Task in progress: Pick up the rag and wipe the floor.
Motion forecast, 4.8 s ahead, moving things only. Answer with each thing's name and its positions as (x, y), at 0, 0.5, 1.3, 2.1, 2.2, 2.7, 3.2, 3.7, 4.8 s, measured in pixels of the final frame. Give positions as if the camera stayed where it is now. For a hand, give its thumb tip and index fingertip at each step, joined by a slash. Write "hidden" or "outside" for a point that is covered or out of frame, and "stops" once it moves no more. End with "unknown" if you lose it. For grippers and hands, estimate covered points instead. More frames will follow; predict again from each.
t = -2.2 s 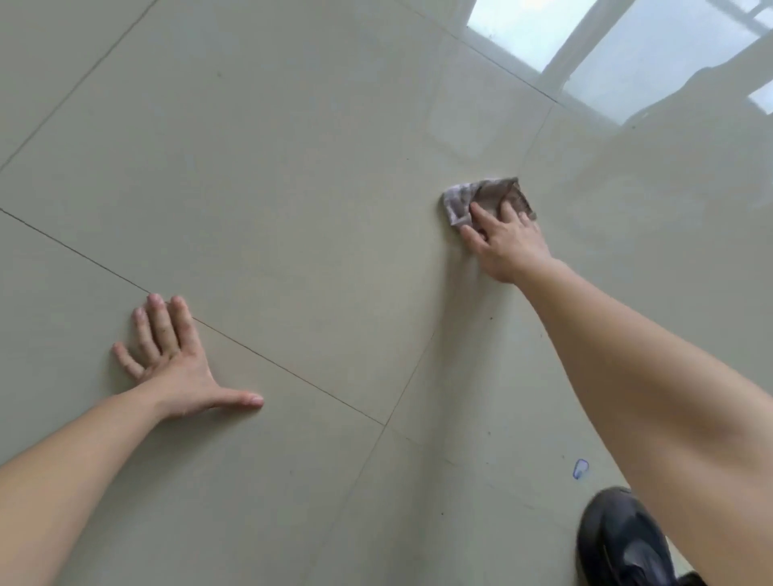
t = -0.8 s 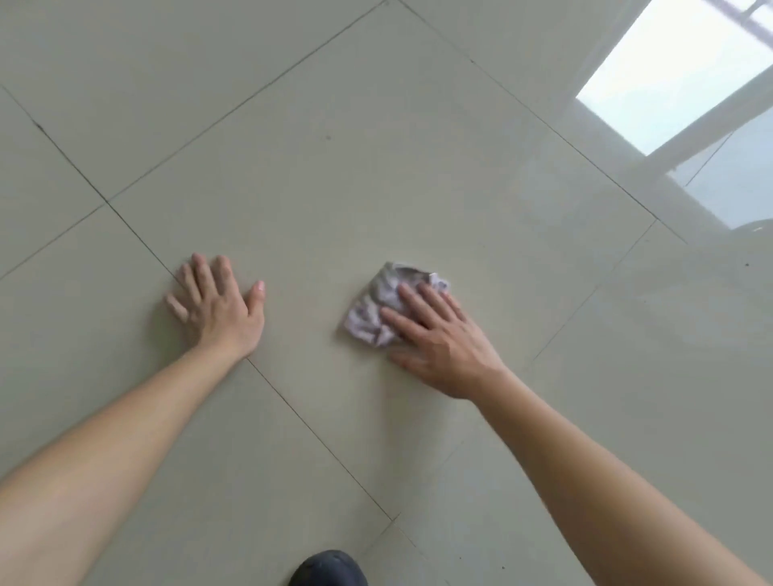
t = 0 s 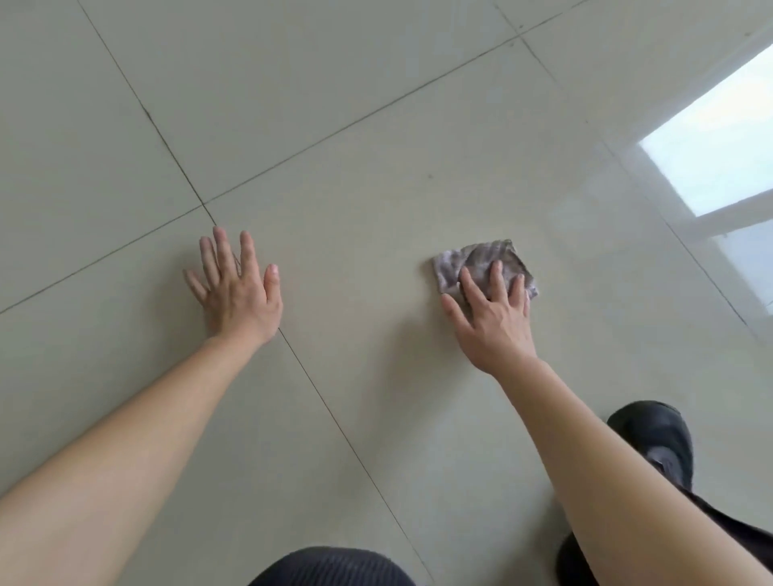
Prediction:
grey striped rag: (484, 272) (417, 199) (245, 184) (437, 200) (510, 165) (409, 142) (427, 100) (550, 33) (586, 169)
left hand: (271, 268)/(241, 237) (243, 260)/(210, 234) (283, 270)/(206, 233) (260, 258)/(211, 235) (279, 246)/(229, 218) (445, 244)/(357, 167) (448, 235)/(360, 164) (447, 234)/(359, 161) (408, 208)/(359, 173)
right hand: (445, 298)/(461, 268) (406, 227)/(401, 204) (259, 213)/(227, 198) (463, 226)/(423, 209) (521, 201)/(497, 168) (417, 172)/(392, 147) (428, 132)/(407, 112) (540, 59)/(530, 41) (602, 193)/(574, 177)

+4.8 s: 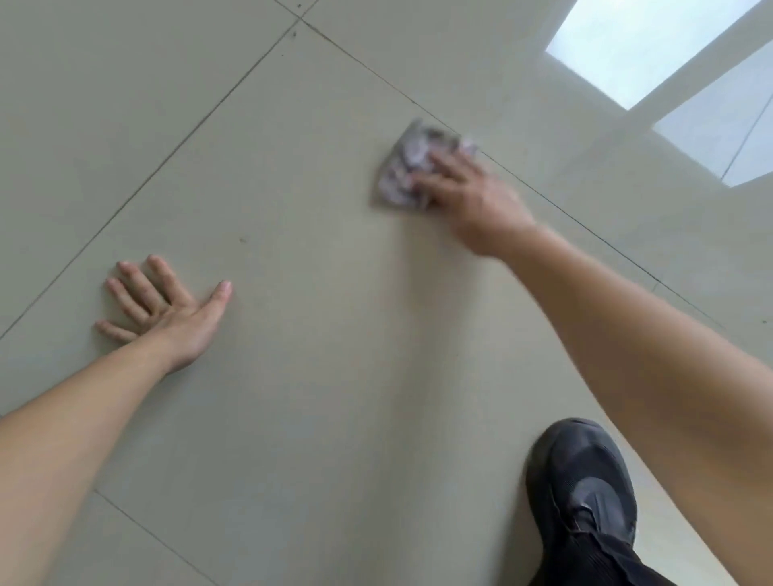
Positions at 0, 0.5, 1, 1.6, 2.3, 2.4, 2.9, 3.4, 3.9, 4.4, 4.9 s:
grey striped rag: (423, 164) (424, 327) (455, 213) (436, 107) (482, 461) (438, 487) (628, 240) (368, 141) outside hidden hidden
left hand: (231, 285)/(157, 262) (230, 283)/(153, 259) (358, 290)/(301, 249) (350, 295)/(299, 251) (351, 293)/(306, 252) (349, 292)/(306, 251) (342, 292)/(304, 252) (343, 297)/(304, 253) unknown
right hand: (448, 190)/(417, 175) (464, 361)/(416, 338) (438, 248)/(436, 217) (391, 127)/(408, 107) (441, 494)/(455, 452) (397, 527)/(404, 480) (586, 253)/(605, 227) (363, 185)/(348, 157) outside unknown

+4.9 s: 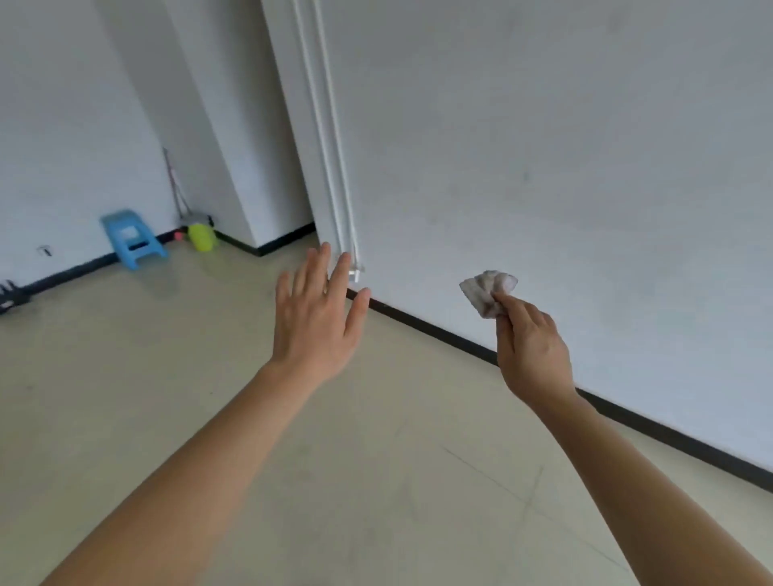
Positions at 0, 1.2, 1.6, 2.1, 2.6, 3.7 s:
grey striped rag: (488, 292) (77, 188) (45, 180) (84, 161) (66, 157) (89, 148)
left hand: (361, 290)/(342, 262) (3, 198)/outside outside (41, 166)/(34, 162) (31, 161)/(22, 157) (63, 149)/(59, 148)
right hand: (506, 318)/(500, 300) (95, 201)/(85, 191) (64, 190)/(53, 181) (94, 167)/(90, 162) (75, 161)/(71, 157) (93, 150)/(92, 148)

